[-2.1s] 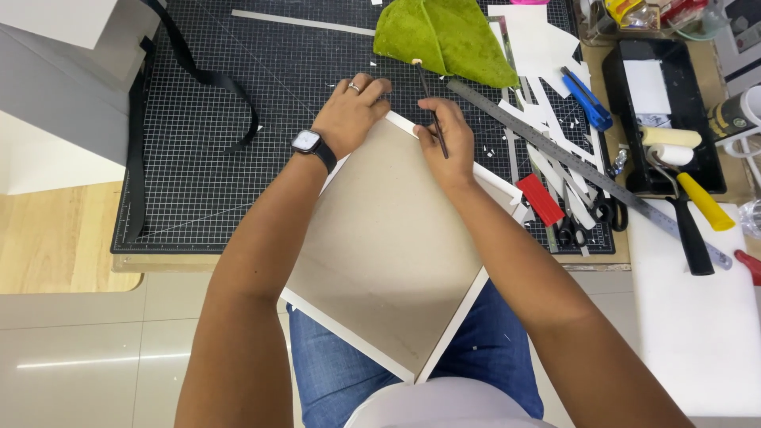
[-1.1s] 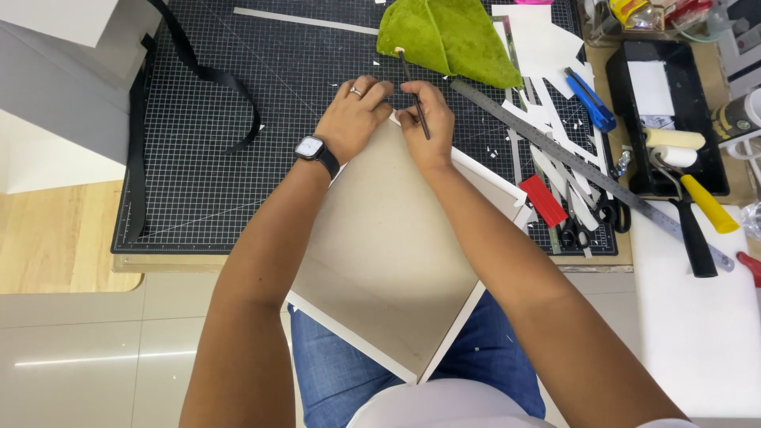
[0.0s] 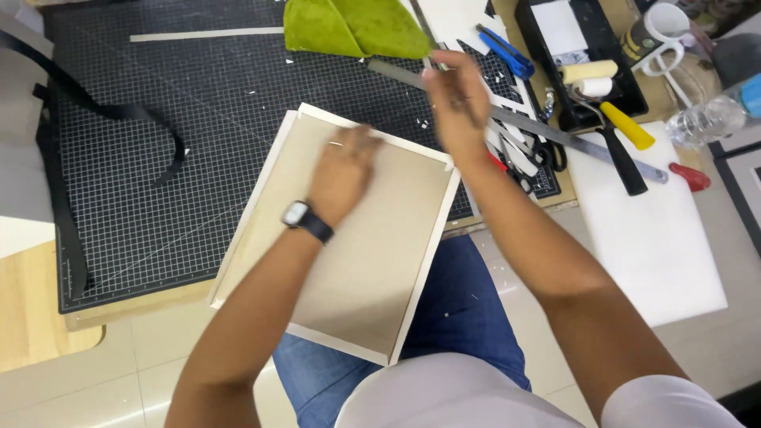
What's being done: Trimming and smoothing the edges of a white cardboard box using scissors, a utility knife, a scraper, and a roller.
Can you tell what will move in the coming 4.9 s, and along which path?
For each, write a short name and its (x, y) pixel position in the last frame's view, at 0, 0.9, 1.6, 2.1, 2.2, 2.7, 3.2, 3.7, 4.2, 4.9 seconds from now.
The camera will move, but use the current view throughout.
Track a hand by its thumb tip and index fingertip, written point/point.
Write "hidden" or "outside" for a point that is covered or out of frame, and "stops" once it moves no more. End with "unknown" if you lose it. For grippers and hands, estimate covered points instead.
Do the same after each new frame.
white-edged cardboard box panel: (339, 235) (343, 231) (295, 238) (291, 237) (291, 233) (295, 226) stops
thin dark glue brush: (458, 89) (657, 95) hidden hidden hidden hidden hidden hidden hidden hidden
red plastic scraper: (496, 162) (496, 162) (496, 162) (481, 158) (477, 160) (423, 192) (323, 121) (386, 177) (475, 182) (469, 177)
left hand: (360, 162)/(381, 141) (427, 236)/(456, 206) (345, 288)/(400, 248) (363, 246)/(361, 204) (356, 213)/(353, 180) (340, 166)/(330, 155) (337, 168)/(327, 161) (333, 161)/(326, 153) (274, 194)/(274, 177) (168, 244)/(128, 234)
right hand: (425, 77)/(432, 60) (642, 96)/(644, 88) (599, 165)/(599, 155) (482, 166)/(494, 152) (479, 169)/(491, 155) (425, 209)/(425, 196) (342, 123)/(322, 117) (390, 184)/(380, 173) (476, 192)/(478, 166) (477, 184)/(479, 156)

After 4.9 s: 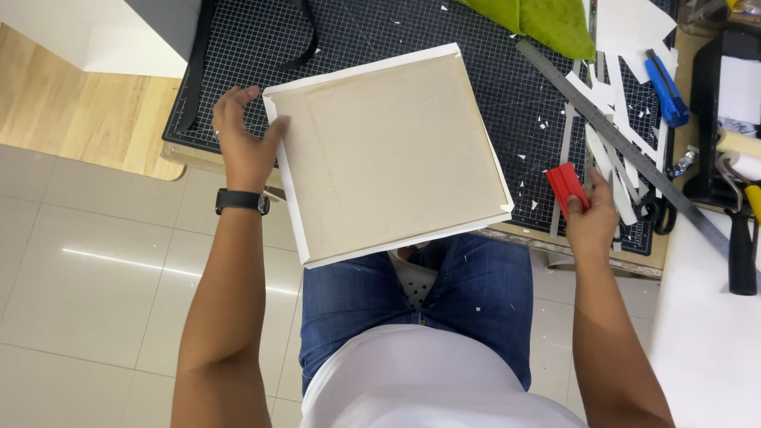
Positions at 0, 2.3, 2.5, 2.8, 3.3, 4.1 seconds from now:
white-edged cardboard box panel: (388, 157) (380, 158) (380, 157) (389, 161) (400, 156) (428, 135)
yellow-handled small roller: (753, 194) (753, 194) (753, 194) (753, 194) (758, 197) (757, 126)
left hand: (280, 116)/(256, 90) (518, 157)/(506, 107) (517, 159)/(503, 109) (514, 165)/(506, 113) (517, 163)/(503, 113) (519, 162)/(521, 102)

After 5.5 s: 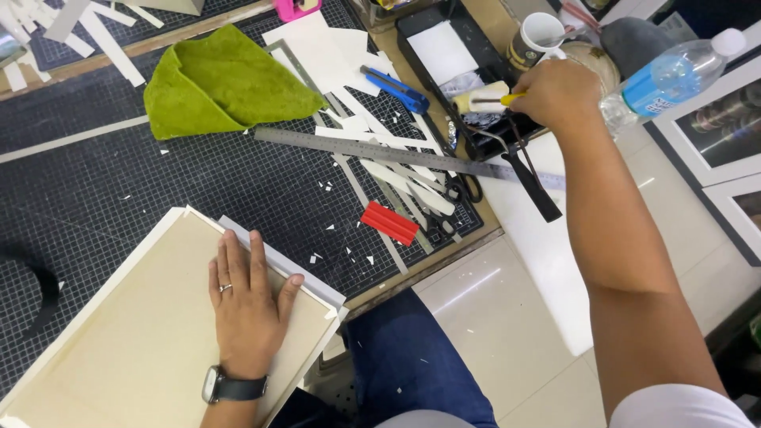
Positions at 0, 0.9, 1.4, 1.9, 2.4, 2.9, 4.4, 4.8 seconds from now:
white-edged cardboard box panel: (172, 351) (170, 381) (184, 366) (197, 364) (192, 361) (179, 371) stops
yellow-handled small roller: (511, 100) (504, 101) (390, 238) (326, 283) (241, 222) (240, 211) (298, 265) (307, 281)
left hand: (300, 279)/(254, 233) (302, 276)/(255, 236) (304, 264)/(246, 218) (216, 192)/(169, 155) (106, 183)/(181, 173) (82, 187)/(192, 214) (79, 187)/(163, 166) (177, 174)/(215, 167)
right hand: (516, 103)/(519, 95) (506, 106)/(514, 98) (412, 263)/(399, 229) (345, 299)/(328, 275) (257, 237)/(241, 214) (253, 226)/(241, 200) (319, 285)/(300, 258) (328, 300)/(310, 276)

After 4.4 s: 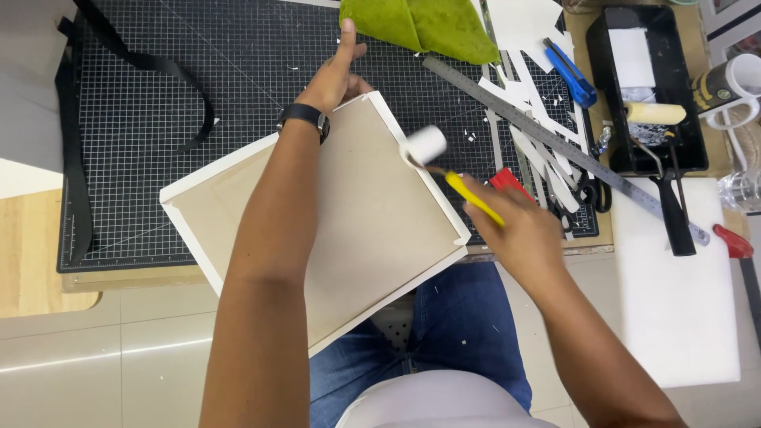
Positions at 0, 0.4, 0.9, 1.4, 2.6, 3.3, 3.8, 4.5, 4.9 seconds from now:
white-edged cardboard box panel: (316, 229) (316, 233) (314, 238) (317, 231) (315, 230) (322, 232) (325, 232) (326, 229) (353, 240)
yellow-handled small roller: (459, 184) (464, 201) (517, 247) (524, 267) (483, 230) (522, 264) (533, 255) (569, 251) (672, 166)
left hand: (345, 24)/(368, 46) (424, 50)/(411, 67) (450, 101)/(423, 120) (466, 135)/(453, 131) (481, 144)/(451, 148) (509, 165)/(484, 157) (505, 165)/(478, 162) (490, 157)/(464, 150) (512, 294)/(514, 251)
right hand: (470, 210)/(466, 178) (476, 226)/(474, 197) (530, 277)/(531, 243) (541, 295)/(535, 260) (497, 253)/(492, 228) (534, 292)/(533, 259) (544, 284)/(548, 249) (580, 273)/(576, 246) (668, 178)/(678, 159)

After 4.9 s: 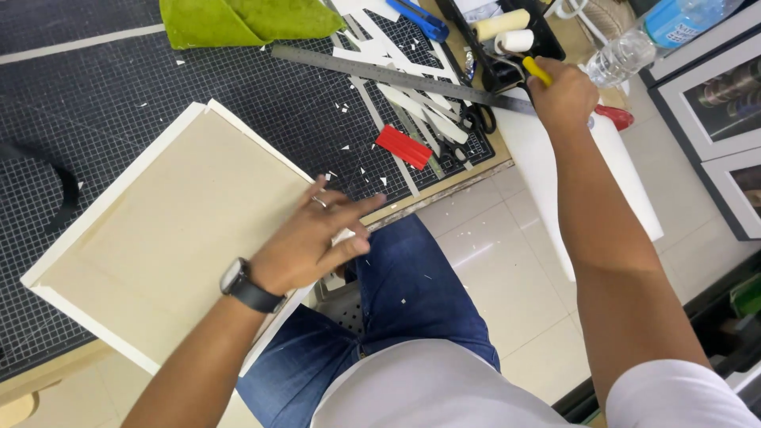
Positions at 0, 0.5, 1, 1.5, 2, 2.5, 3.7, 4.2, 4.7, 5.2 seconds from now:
red plastic scraper: (404, 146) (399, 144) (399, 133) (332, 188) (192, 103) (320, 205) (289, 235) (304, 226) (305, 205) (318, 215)
yellow-handled small roller: (534, 68) (520, 78) stops
left hand: (371, 244)/(385, 202) (253, 186)/(249, 157) (237, 184)/(224, 163) (241, 180)/(225, 170) (231, 185)/(217, 173) (242, 176)/(225, 170) (244, 169)/(280, 149) (240, 182)/(278, 156) (243, 173)/(277, 153) (247, 173)/(276, 154)
right hand: (534, 79)/(535, 59) (400, 160)/(408, 137) (402, 147)/(408, 128) (338, 196)/(328, 183) (229, 101)/(192, 94) (344, 197)/(317, 198) (323, 219)/(288, 229) (343, 211)/(296, 227) (348, 185)/(307, 202) (370, 197)/(320, 213)

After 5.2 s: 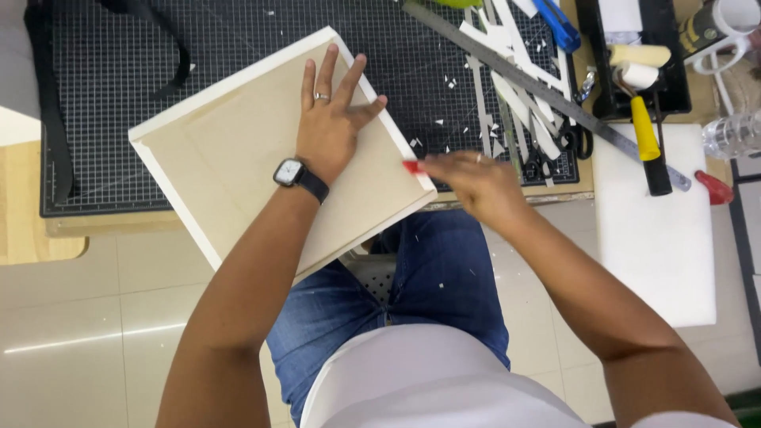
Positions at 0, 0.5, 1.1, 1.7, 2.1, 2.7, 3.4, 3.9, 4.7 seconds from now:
red plastic scraper: (415, 168) (427, 196) (424, 169) (414, 137) (422, 169) (346, 84) (351, 48) (323, 59) (342, 49)
left hand: (353, 108)/(389, 100) (347, 112)/(389, 102) (356, 107)/(386, 101) (355, 103)/(386, 100) (352, 87)/(366, 83) (327, 66)/(330, 64) (290, 78)/(288, 8) (286, 80)/(283, 10) (283, 81)/(284, 10)
right hand: (463, 171)/(421, 166) (469, 191)/(437, 190) (428, 172)/(419, 159) (415, 144)/(408, 126) (427, 175)/(416, 160) (393, 92)/(344, 79) (376, 63)/(355, 41) (361, 80)/(326, 57) (360, 51)/(334, 50)

